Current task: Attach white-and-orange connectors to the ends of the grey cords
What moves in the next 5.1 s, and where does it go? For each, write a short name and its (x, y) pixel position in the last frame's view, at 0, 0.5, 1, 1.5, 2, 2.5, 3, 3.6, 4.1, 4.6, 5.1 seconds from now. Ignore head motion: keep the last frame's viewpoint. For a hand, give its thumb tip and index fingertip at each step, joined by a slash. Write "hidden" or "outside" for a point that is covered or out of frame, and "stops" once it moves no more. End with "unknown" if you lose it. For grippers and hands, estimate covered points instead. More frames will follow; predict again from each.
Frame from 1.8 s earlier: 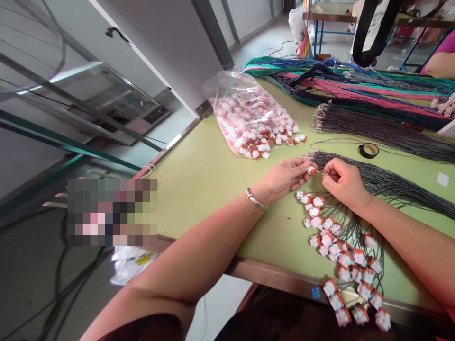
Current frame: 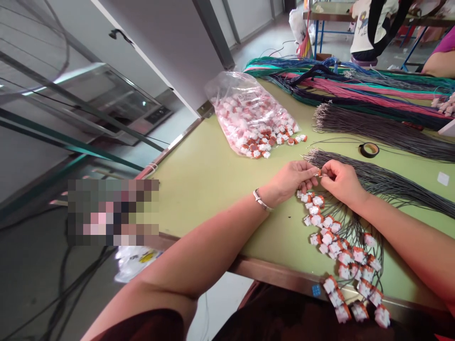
white-and-orange connector: (318, 173) (309, 188) (309, 188) (309, 188) (309, 188) (309, 188) hidden hidden hidden hidden hidden
white-and-orange connector: hidden hidden (272, 152) (313, 170) (318, 175) (317, 174) (323, 209) hidden hidden hidden hidden
left hand: (318, 170)/(317, 177) (277, 151)/(269, 157) (269, 154)/(273, 153) (312, 171)/(315, 166) (321, 178)/(320, 174) (322, 176)/(319, 173) (322, 208)/(326, 207) (311, 167)/(310, 173) (298, 169)/(311, 162) (276, 154)/(277, 157) (306, 173)/(302, 178)
right hand: (324, 178)/(324, 178) (321, 175)/(320, 170) (320, 173)/(316, 171) (326, 174)/(325, 178) (325, 177)/(324, 181) (325, 177)/(325, 177) (326, 171)/(322, 170) (315, 177)/(317, 171) (324, 167)/(324, 168) (314, 177)/(320, 178) (314, 178)/(318, 177)

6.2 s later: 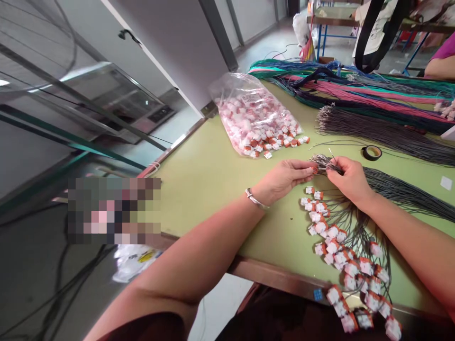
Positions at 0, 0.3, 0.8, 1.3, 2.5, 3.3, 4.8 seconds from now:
white-and-orange connector: (314, 169) (314, 171) (314, 170) (314, 173) (314, 176) (310, 185) (310, 185)
white-and-orange connector: hidden hidden hidden hidden hidden (270, 151) (315, 172)
left hand: (316, 173)/(318, 167) (316, 172)/(316, 168) (316, 168)/(315, 169) (318, 166)/(313, 171) (324, 171)/(319, 173) (275, 155)/(275, 156) (315, 172)/(317, 168)
right hand: (328, 171)/(331, 174) (329, 174)/(329, 175) (329, 174)/(329, 174) (326, 179)/(324, 176) (324, 178)/(322, 177) (326, 172)/(328, 174) (327, 176)/(330, 178)

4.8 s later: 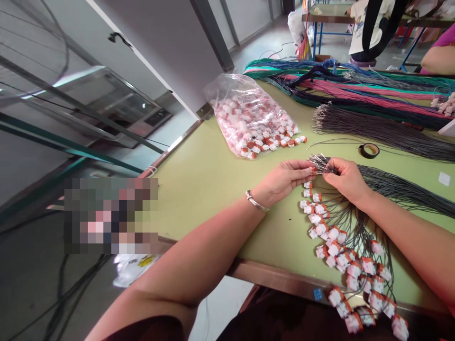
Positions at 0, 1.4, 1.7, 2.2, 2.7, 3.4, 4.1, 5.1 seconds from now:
left hand: (313, 172)/(315, 168) (317, 171)/(315, 174) (319, 173)/(317, 173) (318, 173)/(315, 176) (317, 174)/(313, 177) (319, 173)/(316, 175) (320, 172)/(315, 173) (322, 177)/(320, 172)

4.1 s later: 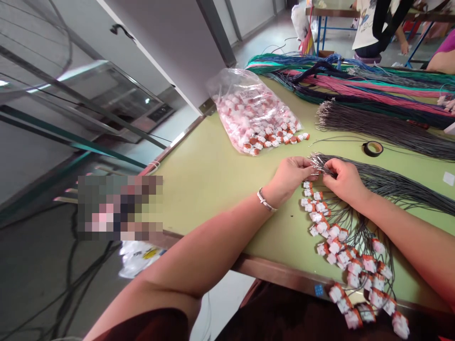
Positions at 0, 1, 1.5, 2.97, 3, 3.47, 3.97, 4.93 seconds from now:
white-and-orange connector: (316, 171) (317, 168) (316, 170) (317, 170) (317, 170) (318, 171) (318, 169) (310, 185)
right hand: (324, 176)/(322, 173) (326, 171)/(325, 172) (325, 174)/(322, 175) (326, 174)/(325, 175) (326, 174)/(324, 175) (326, 174)/(325, 174) (325, 173)/(325, 174) (333, 162)/(334, 165)

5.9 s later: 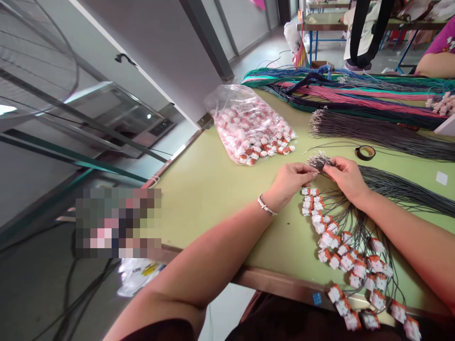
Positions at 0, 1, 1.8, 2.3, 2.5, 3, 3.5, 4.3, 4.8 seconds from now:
left hand: (320, 175)/(318, 175) (311, 172)/(314, 169) (320, 175)/(319, 174) (317, 170)/(315, 177) (316, 172)/(315, 178) (320, 171)/(318, 169) (320, 174)/(319, 172) stops
right hand: (322, 169)/(325, 174) (326, 174)/(326, 176) (323, 178)/(321, 177) stops

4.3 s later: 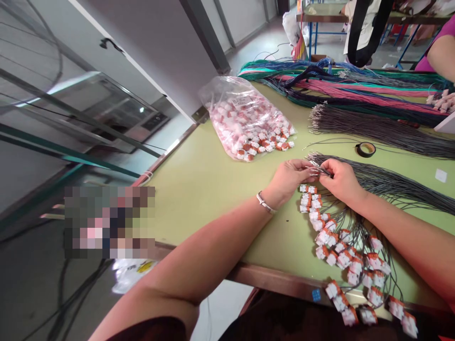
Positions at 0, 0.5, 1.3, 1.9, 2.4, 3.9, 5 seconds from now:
white-and-orange connector: (314, 171) (314, 172) (313, 172) (309, 183) stops
white-and-orange connector: hidden hidden hidden hidden (287, 146) (311, 169) (316, 169)
left hand: (322, 170)/(317, 170) (322, 171)/(317, 170) (324, 172)/(319, 172) (307, 170)/(305, 172) (289, 151)/(295, 153) (312, 171)/(313, 166) (317, 175)/(313, 173)
right hand: (321, 176)/(320, 175) (323, 175)/(321, 174) (322, 176)/(322, 174) (323, 161)/(323, 162) (322, 169)/(326, 171) stops

